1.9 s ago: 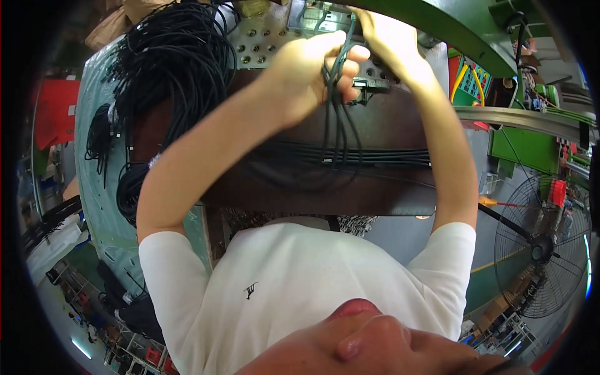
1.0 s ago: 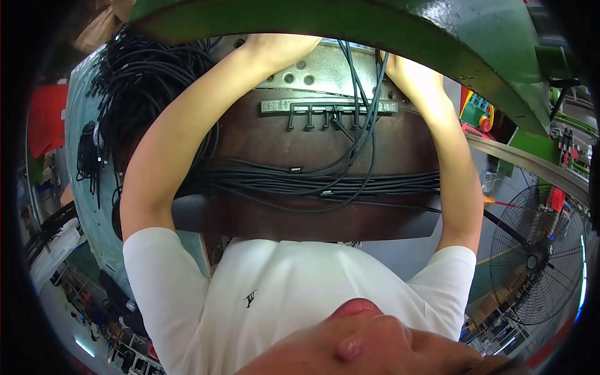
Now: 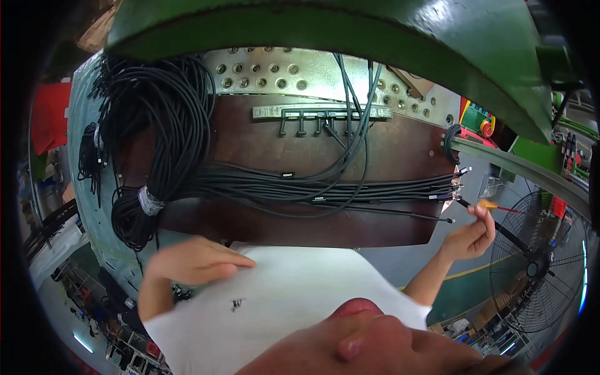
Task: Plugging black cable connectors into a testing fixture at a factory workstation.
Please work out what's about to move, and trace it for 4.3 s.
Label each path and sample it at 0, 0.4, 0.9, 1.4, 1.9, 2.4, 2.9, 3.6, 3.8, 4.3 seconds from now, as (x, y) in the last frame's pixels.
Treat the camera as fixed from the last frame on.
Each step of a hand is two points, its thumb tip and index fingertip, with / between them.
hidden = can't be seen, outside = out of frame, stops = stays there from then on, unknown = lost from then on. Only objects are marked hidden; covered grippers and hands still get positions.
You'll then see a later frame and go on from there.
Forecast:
black comb-shaped plastic sprue: (319, 118) (319, 118) (319, 118) (319, 118) (354, 129) (377, 100) (470, 209) hidden hidden hidden
small bunch of black cables: (362, 111) (362, 111) (362, 111) (362, 111) (243, 109) (291, 83) (312, 125) stops
small bunch of black cables: hidden hidden hidden hidden hidden hidden hidden (378, 190) (379, 189) (430, 224)
left hand: (236, 256)/(248, 243) (231, 213)/(229, 202) (231, 209)/(230, 199) (316, 268)/(323, 245) (250, 97)/(249, 91) (319, 118)/(304, 108) (285, 181)/(290, 164) (280, 187)/(284, 177) (326, 210)/(316, 196) (433, 234)/(429, 236)
right hand: (469, 215)/(474, 206) (390, 223)/(398, 214) (393, 215)/(396, 212) (456, 179)/(463, 164) (390, 124)/(384, 109) (385, 90)/(390, 96) (482, 214)/(492, 208) (394, 215)/(400, 206) (394, 213)/(400, 203) (465, 240)/(449, 207)

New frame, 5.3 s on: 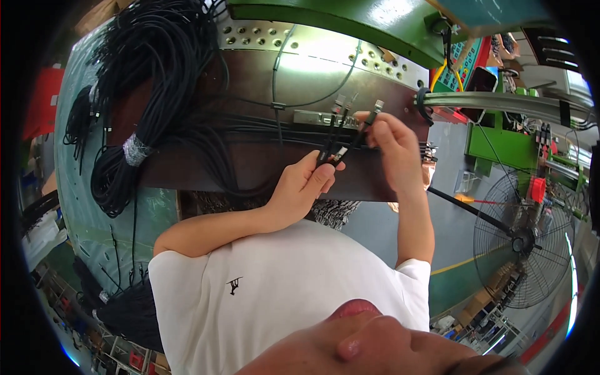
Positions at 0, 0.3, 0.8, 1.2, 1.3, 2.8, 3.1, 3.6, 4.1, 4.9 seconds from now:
slotted metal fixture bar: (345, 121) (345, 121) (339, 124) (339, 121) (339, 120) (339, 120) (347, 118) (351, 123) (361, 129) (372, 125)
small bunch of black cables: (325, 159) (313, 156) (310, 160) (315, 159) (312, 159) (320, 161) (341, 166) (348, 165) (356, 168) (350, 170)
left hand: (329, 162)/(336, 166) (319, 156)/(326, 161) (314, 155)/(327, 169) (317, 154)/(332, 171) (316, 154)/(331, 171) (318, 154)/(331, 173) (337, 178)/(339, 199) (356, 175)/(345, 202) (353, 199)/(344, 203) (337, 130)/(359, 122)
right hand: (372, 124)/(365, 114) (345, 149)/(348, 132) (344, 141)/(335, 125) (340, 129)/(333, 120) (342, 124)/(339, 118) (344, 134)/(342, 126) (364, 132)/(364, 120) (363, 130)/(369, 127) (376, 137)/(383, 130) (394, 123)/(412, 98)

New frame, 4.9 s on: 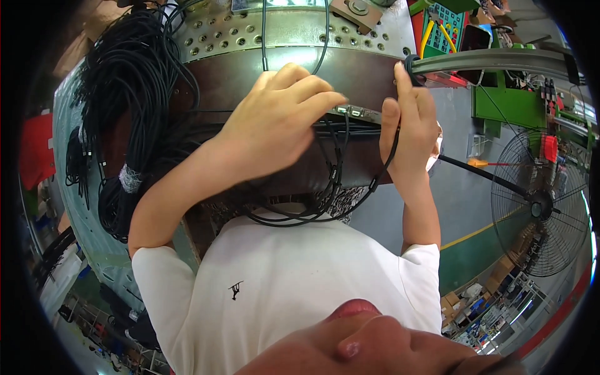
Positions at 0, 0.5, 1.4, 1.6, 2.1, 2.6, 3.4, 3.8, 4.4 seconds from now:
slotted metal fixture bar: (347, 111) (326, 108) (309, 109) (309, 109) (309, 109) (310, 123) hidden hidden hidden
slotted metal fixture bar: hidden hidden hidden hidden (304, 19) (311, 49) stops
black comb-shaped plastic sprue: hidden hidden hidden hidden (304, 30) (303, 62) stops
small bunch of black cables: (267, 56) (267, 56) (267, 56) (283, 26) (262, 77) hidden hidden hidden hidden
small bunch of black cables: (339, 159) (347, 154) (336, 158) (336, 158) (336, 158) (336, 173) (312, 49) (322, 63) (316, 57)
left hand: (316, 120)/(338, 107) (362, 189)/(331, 196) outside (308, 3)/(298, 9) (270, 49)/(268, 71) (210, 143)/(226, 147) outside (268, 4)/(266, 1) (252, 3)/outside
right hand: (379, 100)/(394, 69) (374, 119)/(371, 107) (366, 32)/(359, 20) outside (334, 23)/(335, 23) (332, 128)/(328, 108) outside (318, 4)/outside (329, 2)/outside

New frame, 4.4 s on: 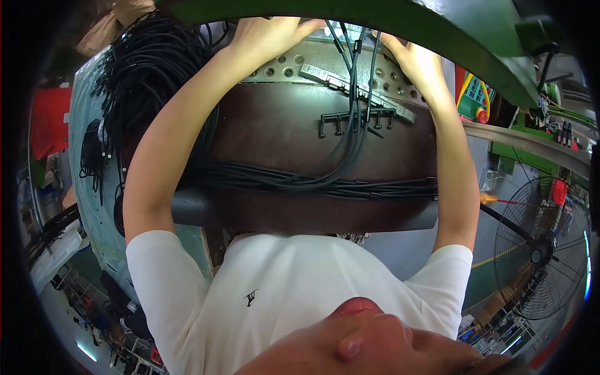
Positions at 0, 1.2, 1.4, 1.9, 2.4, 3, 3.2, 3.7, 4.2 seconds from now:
slotted metal fixture bar: (358, 92) (358, 92) (358, 92) (358, 92) (358, 92) (358, 92) (358, 92) (368, 129) (355, 161)
black comb-shaped plastic sprue: (356, 119) (356, 119) (356, 119) (405, 161) hidden hidden hidden hidden hidden
small bunch of black cables: (358, 92) (362, 107) (362, 107) (307, 129) (275, 105) (325, 130) stops
small bunch of black cables: hidden hidden hidden (376, 187) (376, 187) (428, 171) (408, 189) (337, 171) (318, 183)
left hand: (305, 25)/(298, 15) (240, 204)/(239, 194) (264, 226)/(265, 213) (316, 193)/(328, 163) (243, 151)/(242, 136) (437, 188)/(425, 193) (412, 207)/(407, 208) (340, 186)/(352, 191) (317, 214)/(337, 208)
right hand: (383, 41)/(389, 31) (396, 206)/(398, 204) (394, 229)/(400, 222) (420, 155)/(429, 145) (412, 202)/(416, 193) (422, 205)/(425, 192) (441, 181)/(426, 166) (369, 134)/(370, 120) (345, 163)/(343, 160)

